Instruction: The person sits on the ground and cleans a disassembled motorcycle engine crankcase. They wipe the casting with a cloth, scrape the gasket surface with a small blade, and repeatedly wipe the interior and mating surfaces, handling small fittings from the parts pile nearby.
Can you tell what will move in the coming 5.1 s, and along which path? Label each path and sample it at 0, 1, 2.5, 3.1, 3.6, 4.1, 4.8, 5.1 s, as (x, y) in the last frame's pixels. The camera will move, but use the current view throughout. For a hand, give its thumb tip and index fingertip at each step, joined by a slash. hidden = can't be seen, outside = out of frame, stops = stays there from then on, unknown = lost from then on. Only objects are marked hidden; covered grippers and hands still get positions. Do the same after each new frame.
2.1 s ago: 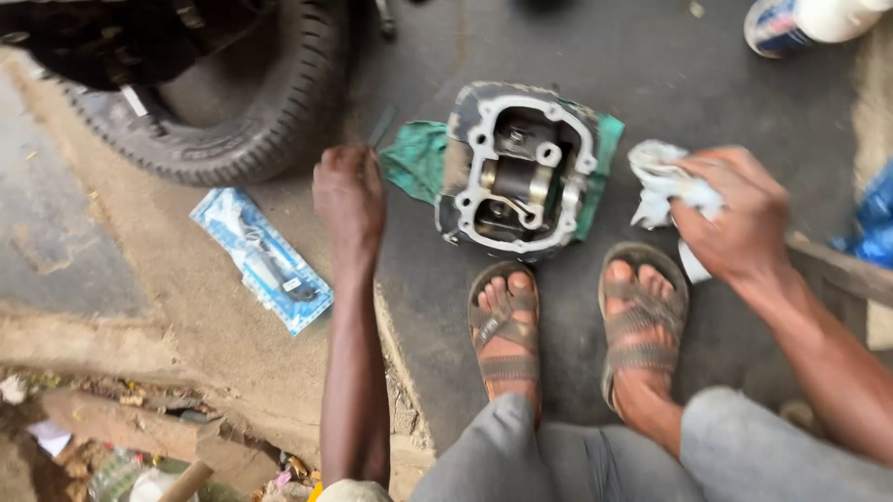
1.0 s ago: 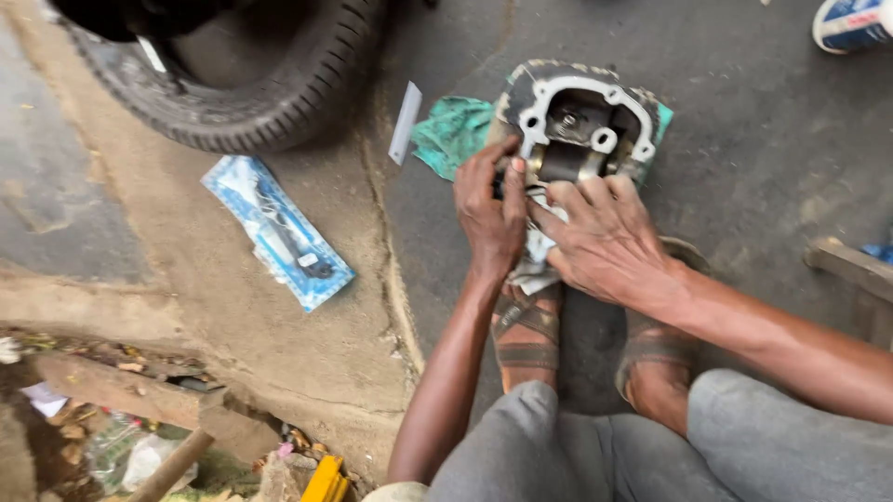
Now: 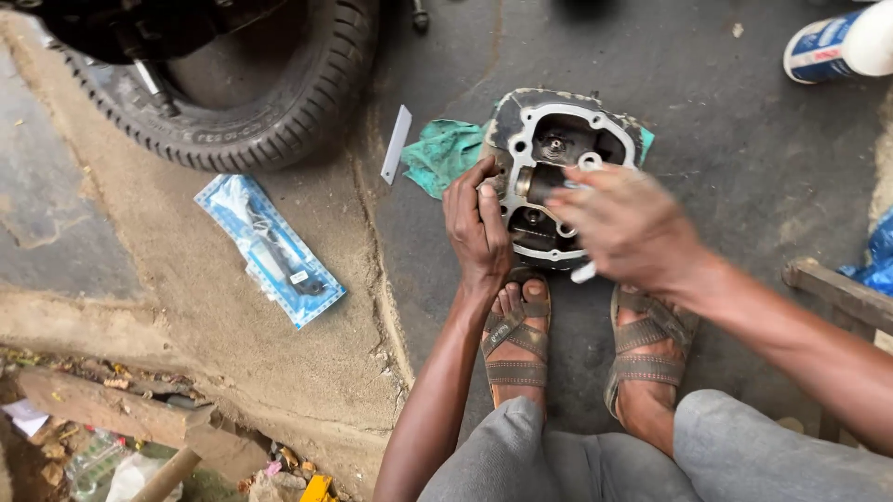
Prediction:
metal engine casting: (561, 179) (553, 172) (585, 173) (593, 179) stops
white cloth rag: (583, 179) (558, 202) (611, 62) (668, 139) (736, 215) (633, 207) (671, 126) (854, 143)
small steel blade: (396, 144) (396, 144) (396, 144) (396, 144) (390, 135) (477, 109) hidden hidden
left hand: (487, 184)/(489, 158) (480, 182)/(476, 151) (591, 69)/(609, 44) (548, 141)/(546, 111) (390, 163)/(374, 171) (479, 172)/(463, 140) (566, 199)/(540, 79) (479, 210)/(467, 167)
right hand: (568, 220)/(559, 202) (567, 212)/(551, 195) (559, 266)/(671, 148) (669, 251)/(738, 149) (824, 187)/(751, 147) (679, 169)/(622, 143) (803, 30)/(755, 16) (812, 204)/(827, 182)

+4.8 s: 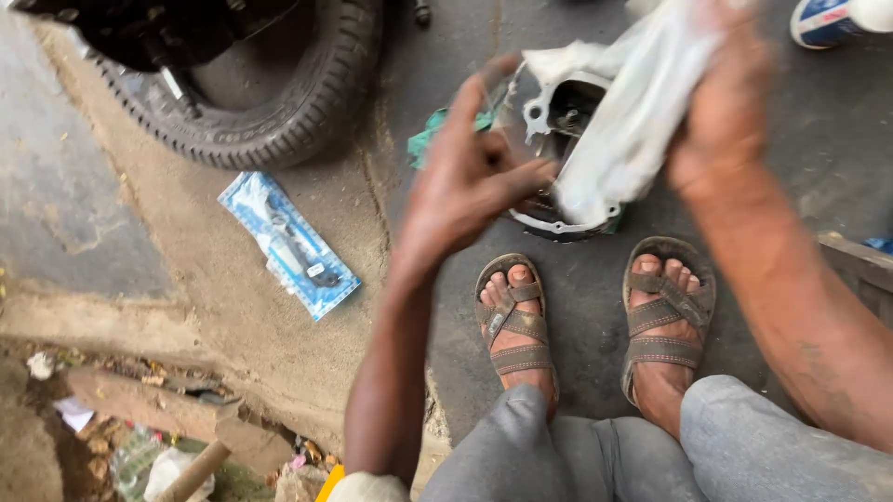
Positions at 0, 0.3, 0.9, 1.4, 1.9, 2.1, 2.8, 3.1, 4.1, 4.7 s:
metal engine casting: (569, 151) (569, 151) (569, 151) (569, 151) (569, 151) (569, 151) (569, 151) (569, 151) (569, 151) (550, 143)
white cloth rag: (636, 106) (833, 116) (798, 125) stops
left hand: (535, 178)/(503, 67) (459, 197)/(444, 157) (512, 89)/(509, 85) (487, 82)/(495, 77) (480, 92)/(490, 84) (477, 93)/(489, 89) (481, 144)/(483, 117) (508, 154)/(507, 134) (501, 135)/(502, 111) (504, 122)/(494, 130)
right hand: (749, 4)/outside (797, 180)/(812, 158) (578, 83)/(583, 79) (560, 95)/(569, 97) (559, 88)/(580, 103) (551, 96)/(564, 103) (555, 118)/(571, 132) (690, 167)/(694, 173) (555, 124)/(560, 119) (587, 86)/(590, 71)

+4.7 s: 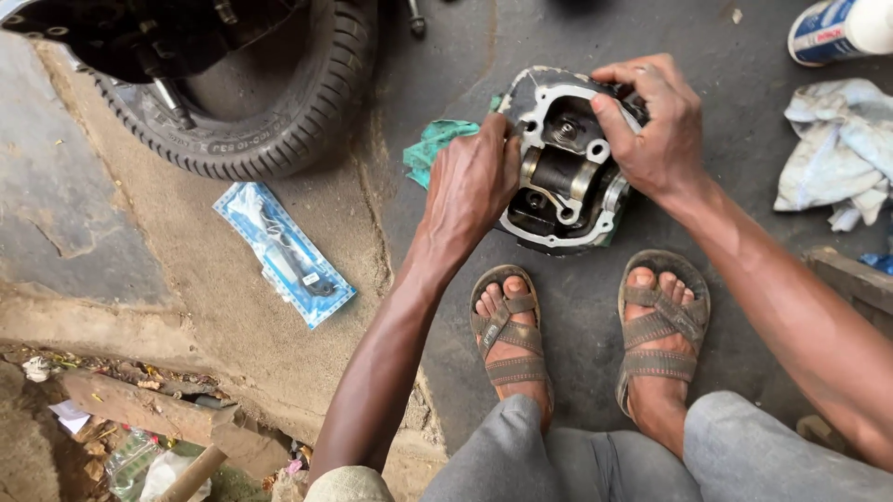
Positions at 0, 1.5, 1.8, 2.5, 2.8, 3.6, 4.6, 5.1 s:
metal engine casting: (561, 163) (538, 174) (537, 172) (556, 157) (556, 157) (555, 150) (558, 162) (558, 162)
small steel blade: hidden (386, 192) (417, 167) (441, 142) hidden hidden (595, 146) (614, 148)
left hand: (513, 135)/(502, 142) (372, 181)/(379, 176) (410, 156)/(415, 148) (445, 150)/(441, 140) (571, 163)/(569, 148) (584, 160)/(580, 150) (564, 160)/(577, 137) (582, 162)/(605, 141)
right hand: (601, 100)/(604, 84) (529, 190)/(538, 143) (524, 153)/(516, 127) (646, 24)/(658, 43) (660, 103)/(659, 98) (646, 123)/(640, 113) (613, 149)/(623, 141) (678, 123)/(675, 127)

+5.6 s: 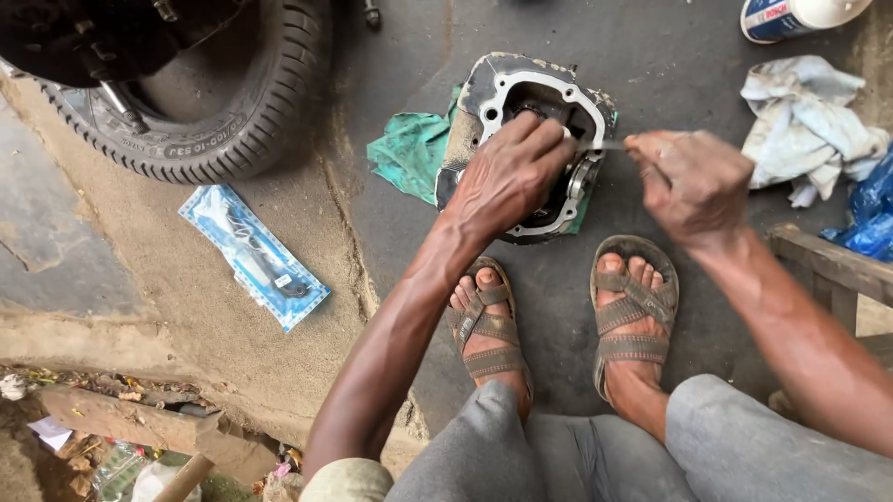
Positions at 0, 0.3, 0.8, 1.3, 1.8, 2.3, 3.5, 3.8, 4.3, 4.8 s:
metal engine casting: (525, 148) (525, 148) (525, 148) (525, 148) (509, 172) (515, 172) (489, 174) (489, 174) (489, 174) (514, 166)
white cloth rag: (809, 125) (809, 125) (809, 125) (809, 125) (809, 125) (809, 125) (497, 211) (495, 215) (530, 234) (562, 214)
small steel blade: (600, 145) (573, 225) hidden hidden hidden hidden (410, 196) (415, 195) (423, 193) (432, 157)
left hand: (556, 154)/(567, 140) (516, 219)/(538, 210) (523, 243)/(538, 228) (525, 317)/(530, 292) (493, 245)/(482, 255) (475, 242)/(473, 249) (413, 212)/(409, 209) (415, 213)/(411, 211) (425, 210)/(424, 210) (474, 182)/(468, 178)
right hand: (634, 148)/(636, 146) (606, 223)/(610, 226) (592, 245)/(606, 255) (567, 285)/(574, 285) (558, 184)/(575, 129) (560, 184)/(580, 130) (500, 264)/(486, 216) (508, 250)/(446, 232) (533, 263)/(519, 246) (558, 252)/(518, 220)

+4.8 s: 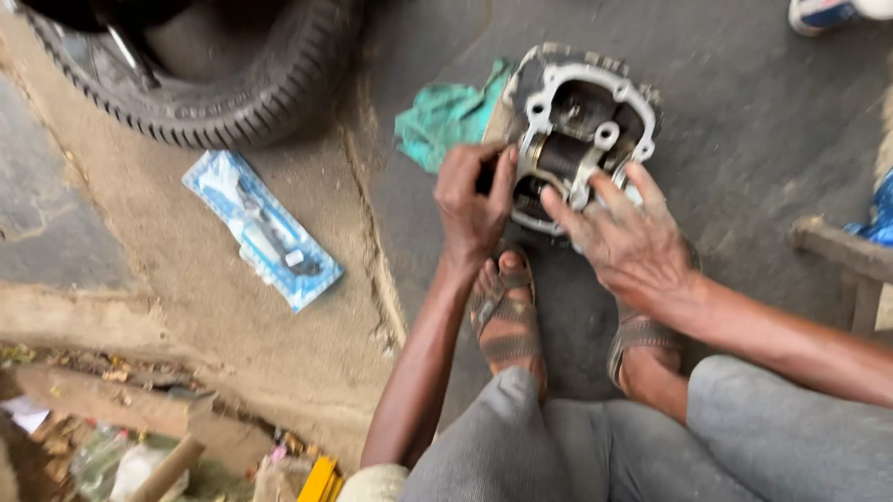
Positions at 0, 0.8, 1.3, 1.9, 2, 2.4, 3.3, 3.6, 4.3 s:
metal engine casting: (575, 142) (558, 61) (554, 158) (550, 133) (544, 146) stops
white cloth rag: (608, 198) (589, 161) (601, 208) (588, 186) (584, 196) (574, 207) (558, 201) (568, 198) (587, 202)
small steel blade: (465, 132) (493, 59) (493, 159) (491, 138) (486, 154) (486, 141) (478, 139) stops
left hand: (511, 161)/(505, 156) (495, 78)/(490, 70) (497, 177)/(489, 171) (494, 158)/(487, 151) (491, 161)/(483, 156) (481, 153)/(475, 147) stops
right hand: (588, 239)/(552, 203) (579, 186)/(590, 164) (584, 261)/(595, 259) (573, 236)/(581, 215) (571, 241)/(578, 216) (566, 254)/(552, 231) (551, 233)/(539, 219) (522, 270)/(534, 205) (607, 228)/(601, 214)

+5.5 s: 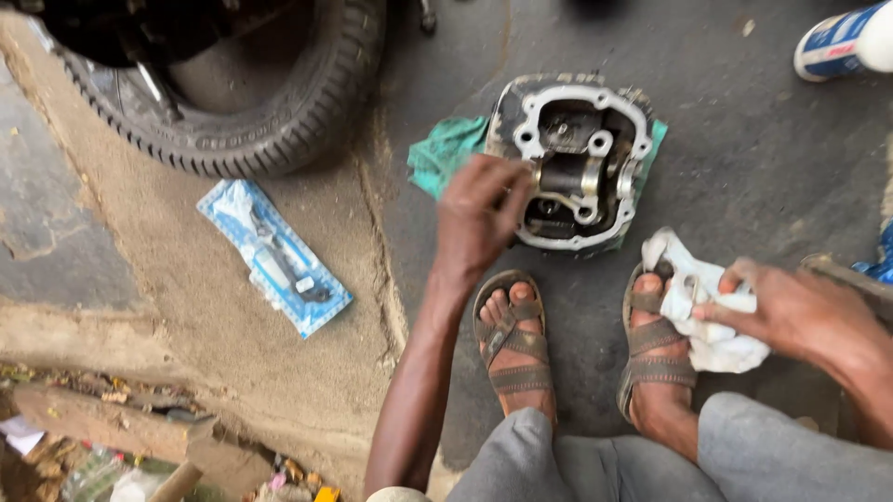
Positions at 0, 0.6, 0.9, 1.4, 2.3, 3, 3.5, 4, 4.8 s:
metal engine casting: (571, 165) (571, 165) (566, 154) (563, 148) (556, 163) (568, 153) stops
white cloth rag: (706, 304) (657, 179) (641, 176) (624, 169) (626, 186) (690, 232) (680, 238) (677, 233) (665, 232)
small steel blade: hidden (448, 169) (489, 141) (488, 139) (484, 142) hidden hidden hidden hidden
left hand: (529, 185)/(529, 175) (446, 181)/(448, 182) (482, 163)/(482, 158) (483, 157)/(482, 153) (477, 156)/(478, 150) (579, 103)/(571, 94) (596, 86)/(585, 98) (479, 77)/(477, 84) (479, 167)/(505, 140)
right hand: (697, 313)/(736, 300) (555, 170)/(557, 154) (543, 167)/(551, 157) (533, 204)/(530, 157) (602, 155)/(589, 166) (694, 208)/(720, 206) (676, 217)/(689, 210) (670, 217)/(682, 212) (665, 202)/(679, 206)

